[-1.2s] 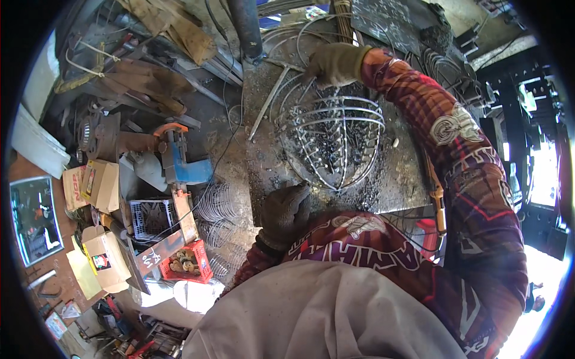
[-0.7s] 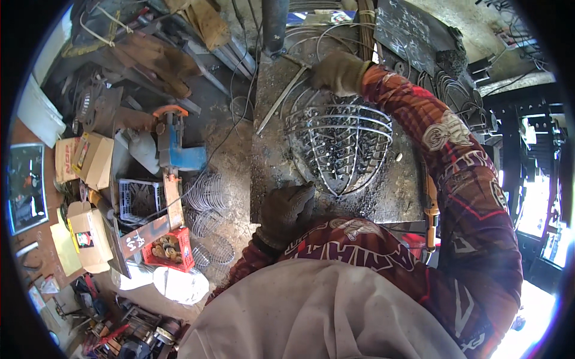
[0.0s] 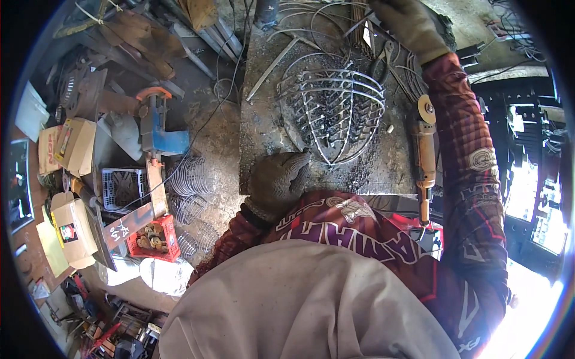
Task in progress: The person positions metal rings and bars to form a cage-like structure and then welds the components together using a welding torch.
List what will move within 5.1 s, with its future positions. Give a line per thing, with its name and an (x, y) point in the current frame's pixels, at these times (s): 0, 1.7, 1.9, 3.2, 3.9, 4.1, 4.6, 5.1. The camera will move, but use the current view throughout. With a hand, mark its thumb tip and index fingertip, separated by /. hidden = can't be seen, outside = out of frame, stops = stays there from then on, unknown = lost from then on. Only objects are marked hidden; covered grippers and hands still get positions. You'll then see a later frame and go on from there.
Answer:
short thin metal rod: (358, 24) (350, 117) (357, 117) hidden hidden (349, 112) (353, 116) (353, 119)
left hand: (305, 171)/(308, 154) (342, 161)/(331, 128) (345, 161)/(340, 131) (350, 121)/(348, 100) (334, 132)/(330, 106) (339, 152)/(336, 122) (348, 159)/(347, 127) (352, 165)/(345, 131)
right hand: (374, 6)/(369, 2) (372, 125)/(378, 108) (371, 124)/(378, 108) (360, 121)/(371, 99) (358, 123)/(363, 108) (369, 125)/(380, 106) (376, 125)/(382, 110) (377, 127)/(381, 111)

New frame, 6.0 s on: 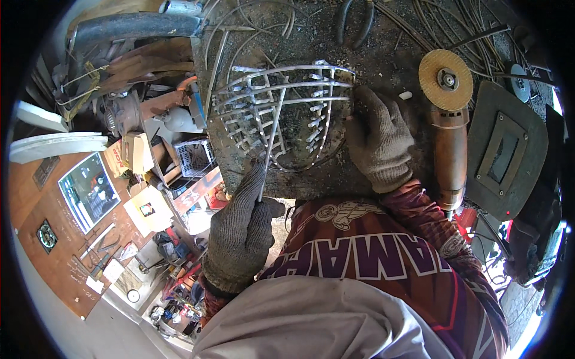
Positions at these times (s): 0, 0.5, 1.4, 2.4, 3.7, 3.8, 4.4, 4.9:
short thin metal rod: (271, 142) (271, 140) (269, 140) (279, 115) hidden hidden hidden hidden
welding electrode holder with electrode: hidden hidden hidden (520, 283) (540, 241) (540, 270) (527, 307) (540, 275)
orange angle grinder: (450, 145) (450, 145) (449, 138) (453, 115) (448, 125) stops
left hand: (263, 206)/(262, 164) (264, 205)/(258, 168) (260, 193)/(259, 153) (261, 166)/(262, 122) (255, 156)/(259, 123) (265, 157)/(266, 120) (268, 133)/(270, 98) (271, 150)/(269, 119)
right hand: (359, 116)/(364, 87) (372, 118)/(399, 92) (441, 181)/(479, 157) (438, 144)/(468, 122) (526, 230)/(529, 221) (526, 249)/(530, 242) (507, 305)/(513, 294) (511, 291)/(527, 260)

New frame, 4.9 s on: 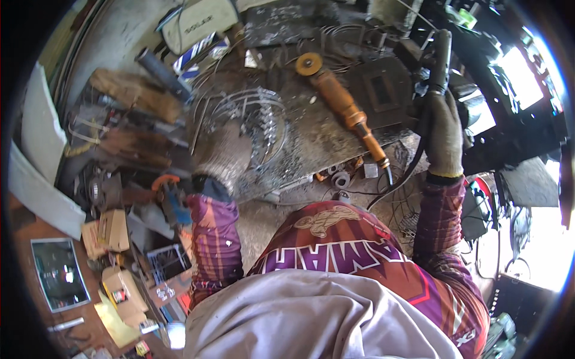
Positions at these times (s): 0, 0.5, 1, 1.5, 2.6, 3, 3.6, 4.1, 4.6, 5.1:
welding electrode holder with electrode: (439, 74) (399, 75) (387, 83) (379, 82) (373, 82) (374, 83) (377, 84) (373, 85) (374, 87) (382, 83)
left hand: (240, 136)/(238, 127) (238, 145)/(236, 130) (239, 149)/(236, 128) (238, 153)/(239, 130) (237, 153)/(238, 128) (235, 160)/(235, 142) (240, 150)/(240, 126) (239, 154)/(237, 133) (246, 163)/(248, 143) (243, 152)/(238, 134)
right hand: (435, 94)/(428, 86) (400, 102)/(406, 83) (392, 109)/(399, 91) (385, 111)/(391, 93) (381, 109)/(384, 91) (381, 121)/(380, 103) (382, 112)/(383, 93) (379, 115)/(381, 108) (382, 116)/(387, 108) (387, 111)/(390, 93)

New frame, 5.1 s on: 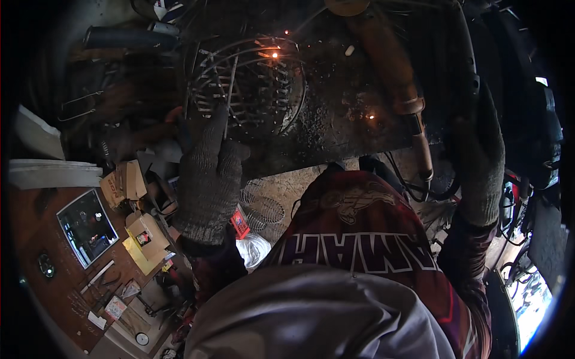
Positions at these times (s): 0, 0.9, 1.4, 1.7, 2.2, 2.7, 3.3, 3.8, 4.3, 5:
welding electrode holder with electrode: (467, 66) (458, 65) (456, 65) (472, 65) (466, 68) (462, 67) (456, 68) (466, 67) (457, 67) (453, 68)
right hand: (461, 118)/(473, 86) (453, 120)/(463, 86) (451, 119)/(466, 97) (463, 119)/(476, 87) (461, 124)/(473, 87) (457, 124)/(469, 88) (450, 121)/(465, 87) (459, 120)/(473, 86) (452, 121)/(467, 85) (446, 126)/(467, 98)

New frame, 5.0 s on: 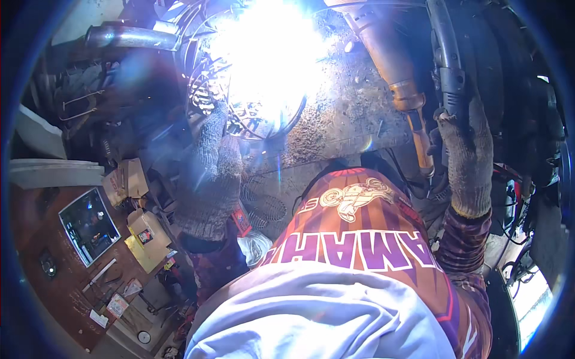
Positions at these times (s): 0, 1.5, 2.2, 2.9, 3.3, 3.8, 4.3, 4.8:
short thin metal rod: (227, 93) (227, 94) (229, 94) (220, 95) (276, 107) (286, 100) (307, 91) (301, 82)
welding electrode holder with electrode: (449, 61) (444, 63) (471, 68) (473, 76) (477, 76) (478, 78) (471, 69) (468, 69)
left hand: (231, 141)/(223, 112) (229, 142)/(223, 107) (231, 138)/(224, 105) (212, 138)/(210, 113) (261, 167)/(259, 131) (286, 133)/(276, 103) (319, 102)/(322, 89) (315, 92)/(305, 72)
right hand: (444, 119)/(465, 91) (437, 115)/(453, 79) (456, 121)/(475, 88) (453, 130)/(474, 96) (458, 131)/(478, 96) (464, 132)/(481, 98) (461, 126)/(477, 89) (458, 124)/(472, 86)

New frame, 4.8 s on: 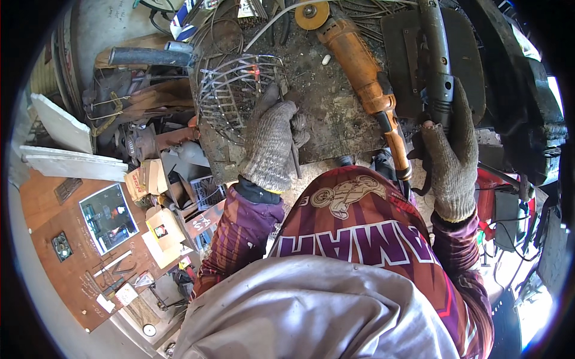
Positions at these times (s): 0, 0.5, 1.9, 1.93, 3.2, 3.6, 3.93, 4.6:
short thin metal rod: (281, 94) (285, 97) (277, 98) (275, 98) (260, 149) (166, 166) (171, 159) (219, 157)
welding electrode holder with electrode: (438, 65) (433, 64) (448, 79) (447, 79) (268, 137) (168, 195) (174, 203) (205, 194)
left hand: (291, 102)/(287, 86) (300, 112)/(292, 91) (285, 116)/(279, 92) (281, 114)/(277, 90) (261, 210)/(268, 175) (196, 222)/(197, 189) (195, 221)/(202, 200) (227, 214)/(223, 201)
right hand: (429, 123)/(448, 83) (425, 122)/(444, 81) (434, 136)/(456, 97) (434, 136)/(456, 96) (267, 208)/(302, 149) (208, 216)/(182, 203) (216, 226)/(211, 205) (215, 187)/(213, 181)

